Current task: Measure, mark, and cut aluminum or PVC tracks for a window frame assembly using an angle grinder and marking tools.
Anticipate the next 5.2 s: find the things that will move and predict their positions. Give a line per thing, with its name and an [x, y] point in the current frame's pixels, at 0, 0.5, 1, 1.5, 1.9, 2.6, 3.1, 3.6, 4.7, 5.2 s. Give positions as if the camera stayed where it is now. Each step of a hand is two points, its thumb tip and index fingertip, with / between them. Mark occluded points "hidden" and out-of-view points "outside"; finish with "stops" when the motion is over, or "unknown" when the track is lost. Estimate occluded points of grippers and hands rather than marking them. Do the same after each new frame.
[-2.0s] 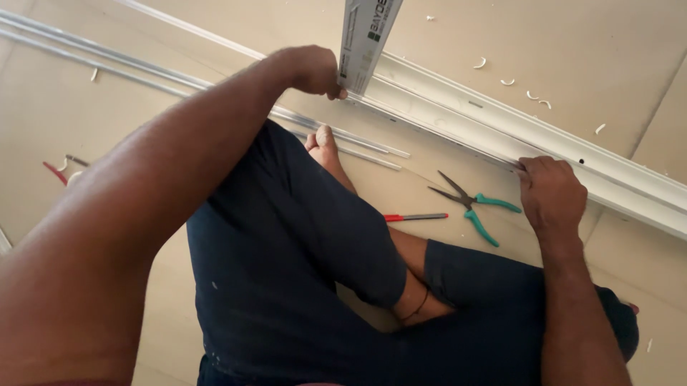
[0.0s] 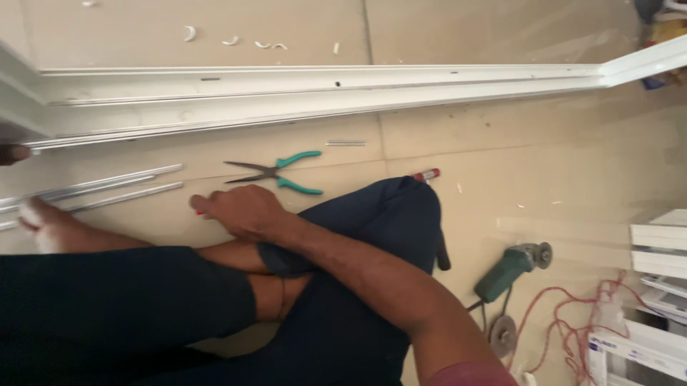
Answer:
long thin aluminum track strip: hidden [232, 140] [239, 154] [221, 157] [218, 157] [222, 157] [219, 159] [170, 179] outside [245, 157]
marker pen with red end: [204, 213] [233, 216] [135, 140] [130, 145] [124, 143] [124, 144] [126, 143] [123, 142] [121, 142] [164, 157]
right hand: [208, 215]/[202, 206] [241, 216]/[239, 216] [114, 145]/[101, 143] [109, 154]/[103, 146] [100, 153]/[97, 147] [100, 154]/[96, 148] [102, 154]/[98, 147] [100, 156]/[96, 150] [99, 152]/[94, 146] [136, 150]/[126, 137]

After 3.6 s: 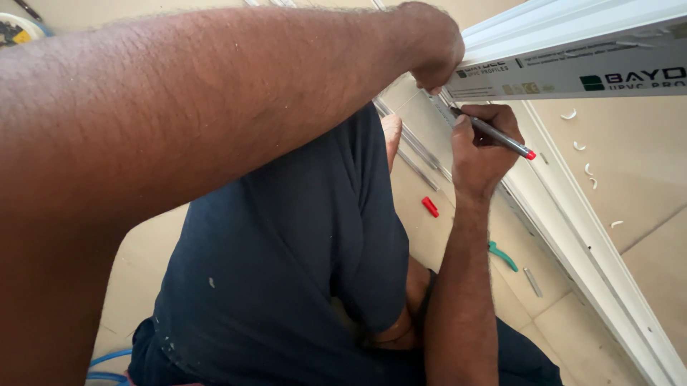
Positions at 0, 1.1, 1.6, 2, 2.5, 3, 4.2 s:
long thin aluminum track strip: [520, 209] [527, 218] [540, 232] [526, 205] [551, 243] [572, 281] [583, 290]
marker pen with red end: [497, 134] [497, 133] [520, 182] [559, 262] [570, 287] [593, 338] [595, 345]
red pen cap: [429, 206] [429, 206] [429, 206] [429, 206] [429, 206] [429, 206] [476, 240]
left hand: [405, 96]/[415, 76] [344, 92]/[397, 65] [428, 95]/[425, 79] [431, 95]/[417, 85] [433, 103]/[413, 84] [425, 129]/[409, 111] [471, 241]/[477, 230]
right hand: [462, 118]/[468, 114] [466, 116]/[472, 111] [510, 156]/[514, 140] [542, 251]/[571, 234] [568, 280]/[580, 270] [600, 328]/[600, 323] [634, 367]/[617, 348]

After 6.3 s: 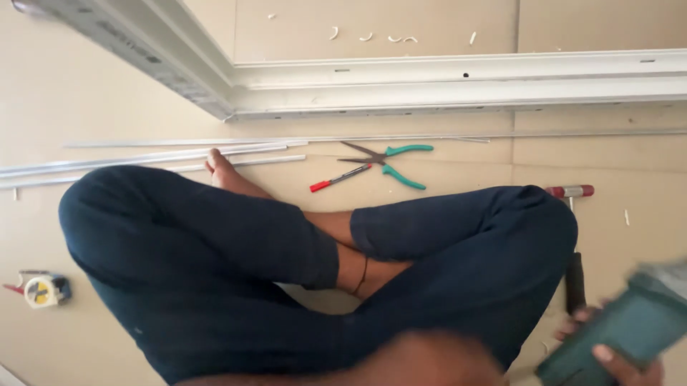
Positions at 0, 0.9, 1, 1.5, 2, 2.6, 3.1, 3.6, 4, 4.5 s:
long thin aluminum track strip: [419, 137] [419, 137] [419, 137] [419, 137] [419, 137] [369, 140] [369, 156] [372, 138] stops
green angle grinder: [628, 327] [392, 208] [392, 205] [407, 207] [417, 183] [455, 187] [428, 193] [426, 197] [424, 184] [418, 183]
left hand: outside/[469, 369] [402, 274]/[399, 231] [401, 274]/[399, 228] [409, 279]/[395, 230] [408, 281]/[398, 221] [334, 145]/[337, 140] [340, 160]/[342, 152] [354, 144]/[349, 147] [362, 138]/[357, 139] [359, 136]/[357, 139]
right hand: [594, 344]/[600, 313] [421, 193]/[388, 195] [424, 191]/[385, 193] [443, 191]/[399, 192] [397, 227]/[393, 203] [449, 209]/[441, 190] [413, 214]/[413, 205] [412, 215]/[416, 200] [408, 202]/[415, 187] [406, 203]/[406, 196]

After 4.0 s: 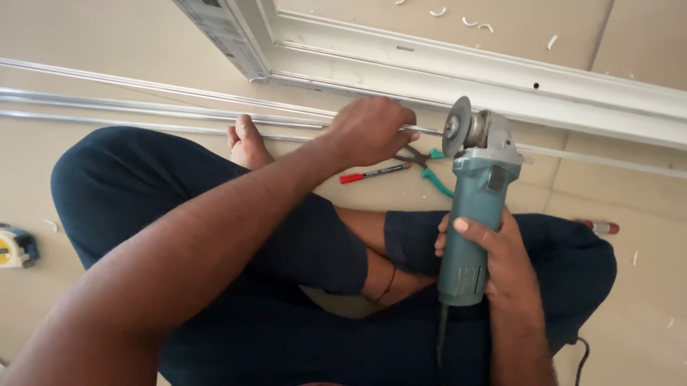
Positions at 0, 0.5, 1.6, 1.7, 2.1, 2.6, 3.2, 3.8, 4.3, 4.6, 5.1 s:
right hand: [459, 223]/[461, 202] [456, 224]/[449, 210] [457, 221]/[453, 207] stops

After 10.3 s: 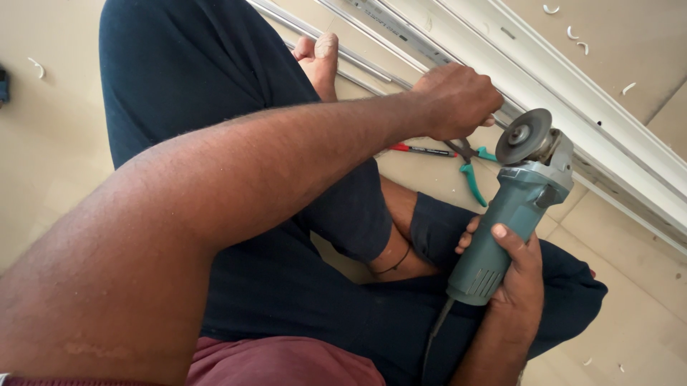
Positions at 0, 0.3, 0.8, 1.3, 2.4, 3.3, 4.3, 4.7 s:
long thin aluminum track strip: [499, 123] [500, 124] [499, 123] [499, 124] [500, 123] [500, 123] [501, 120] [488, 159]
left hand: [495, 125]/[474, 115] [495, 124]/[473, 116] [495, 125]/[473, 115] [494, 127]/[473, 115] [497, 124]/[475, 115] [497, 125]/[475, 116] [498, 119]/[511, 85] [500, 100]/[526, 63]

